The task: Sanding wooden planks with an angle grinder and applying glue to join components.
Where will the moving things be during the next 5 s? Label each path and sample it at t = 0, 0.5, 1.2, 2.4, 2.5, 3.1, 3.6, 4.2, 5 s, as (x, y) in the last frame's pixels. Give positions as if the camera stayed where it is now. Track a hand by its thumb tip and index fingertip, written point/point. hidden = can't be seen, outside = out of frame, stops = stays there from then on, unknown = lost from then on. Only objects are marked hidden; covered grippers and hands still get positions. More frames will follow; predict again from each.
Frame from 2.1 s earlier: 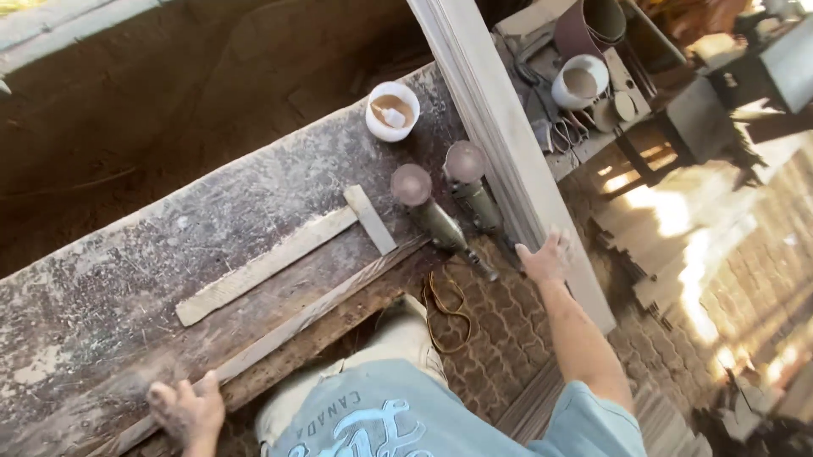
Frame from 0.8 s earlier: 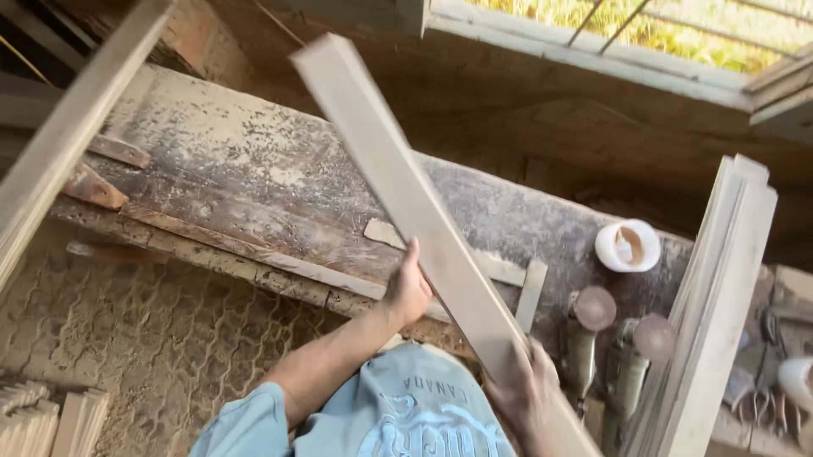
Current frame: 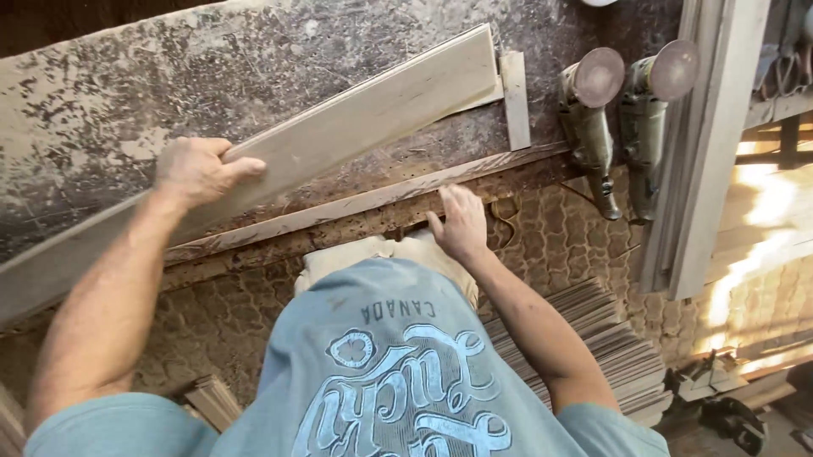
long pale wooden plank: (241, 182) (245, 191) (260, 194) (293, 178) stops
small white glue bottle: outside outside outside outside outside (556, 100) (507, 209) (419, 234) (332, 207)
left hand: (258, 168)/(228, 173) (297, 165)/(269, 171) (326, 197)/(299, 170) (455, 232)/(437, 221) (474, 234)/(454, 222) (463, 242)/(446, 238) (520, 228)/(499, 197) (437, 231)/(426, 229) (336, 203)/(344, 214)
right hand: (425, 216)/(440, 184) (341, 253)/(333, 227) (428, 223)/(435, 196) (679, 75)/(690, 59) (682, 34)/(689, 21) outside (525, 200)/(519, 193) outside (474, 98)/(474, 99)

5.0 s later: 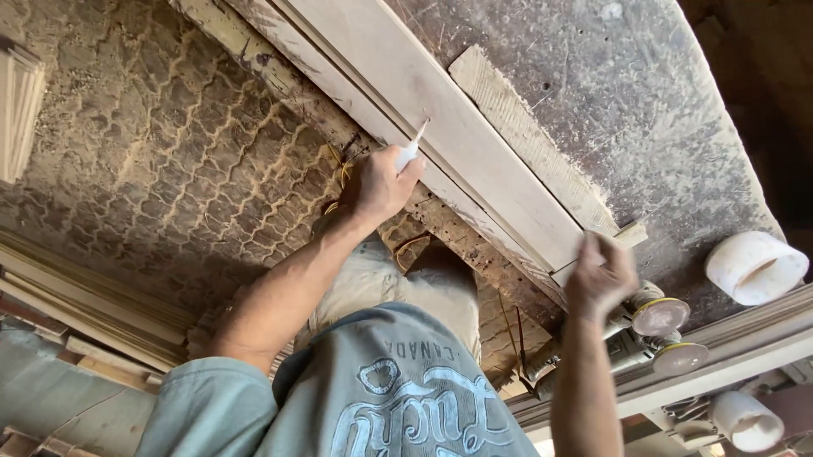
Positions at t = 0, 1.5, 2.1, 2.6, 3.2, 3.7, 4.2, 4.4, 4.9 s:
small white glue bottle: (406, 155) (355, 181) (289, 121) outside (373, 118) (538, 293) (787, 338) (765, 284) (753, 293)
left hand: (416, 158)/(406, 172) (374, 187)/(364, 204) (314, 121)/(310, 140) outside (372, 129)/(364, 130) (525, 302)/(535, 280) (574, 321)/(578, 302) (531, 313)/(530, 303) (502, 298)/(502, 284)
right hand: (595, 233)/(595, 235) (411, 135)/(429, 105) (379, 158)/(436, 108) (498, 245)/(569, 245) (368, 199)/(416, 156) (513, 308)/(555, 287) (765, 319)/(787, 326) (751, 267)/(758, 281) (766, 362)/(765, 355)

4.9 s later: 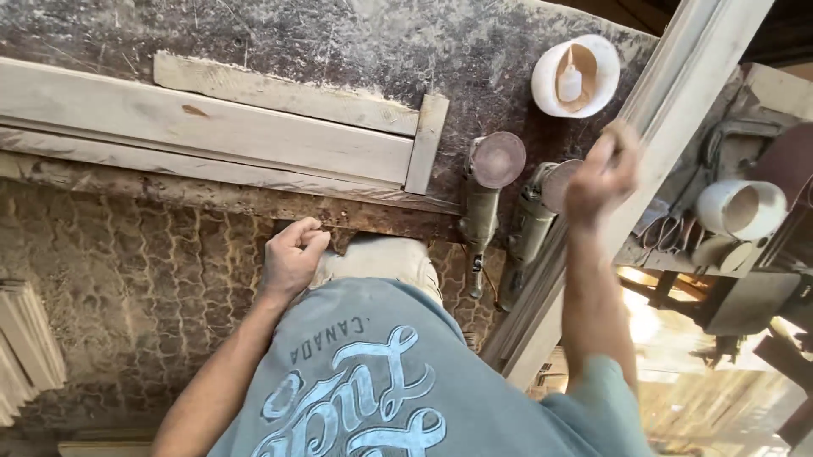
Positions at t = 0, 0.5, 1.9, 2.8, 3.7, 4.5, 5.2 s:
angle grinder with sanding disc: (483, 203) (456, 207) (321, 193) (307, 197) (328, 190) (140, 162) (285, 179)
left hand: (325, 238)/(320, 227) (350, 253)/(343, 237) (288, 261)/(289, 272) (288, 271)/(294, 296) (287, 252)/(281, 262) (129, 240)/(148, 271) (220, 237)/(223, 248)
right hand: (597, 137)/(592, 131) (421, 213)/(443, 200) (285, 214)/(301, 202) (278, 226)/(300, 203) (291, 201)/(303, 191) (75, 192)/(110, 172) (276, 191)/(280, 185)

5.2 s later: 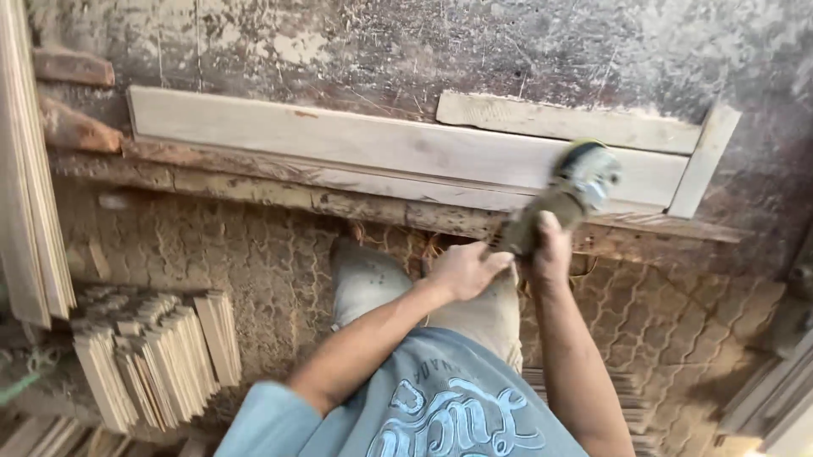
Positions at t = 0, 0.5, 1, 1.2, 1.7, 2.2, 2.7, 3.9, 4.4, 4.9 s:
angle grinder with sanding disc: (559, 203) (222, 154) (170, 158) (280, 172) (600, 225) (336, 192) (143, 182) (238, 194) (256, 184) (587, 225)
left hand: (509, 260)/(485, 270) (213, 226)/(226, 256) (170, 226)/(193, 259) (263, 240)/(271, 271) (546, 268)/(522, 276) (311, 258)/(315, 271) (159, 255)/(193, 272) (242, 260)/(268, 286) (257, 253)/(283, 288) (549, 303)/(537, 314)
right hand: (541, 214)/(537, 209) (192, 182)/(208, 165) (136, 188)/(166, 173) (249, 195)/(268, 179) (576, 225)/(565, 218) (300, 207)/(311, 208) (111, 220)/(144, 203) (213, 228)/(225, 205) (231, 216)/(248, 198) (557, 245)/(559, 228)

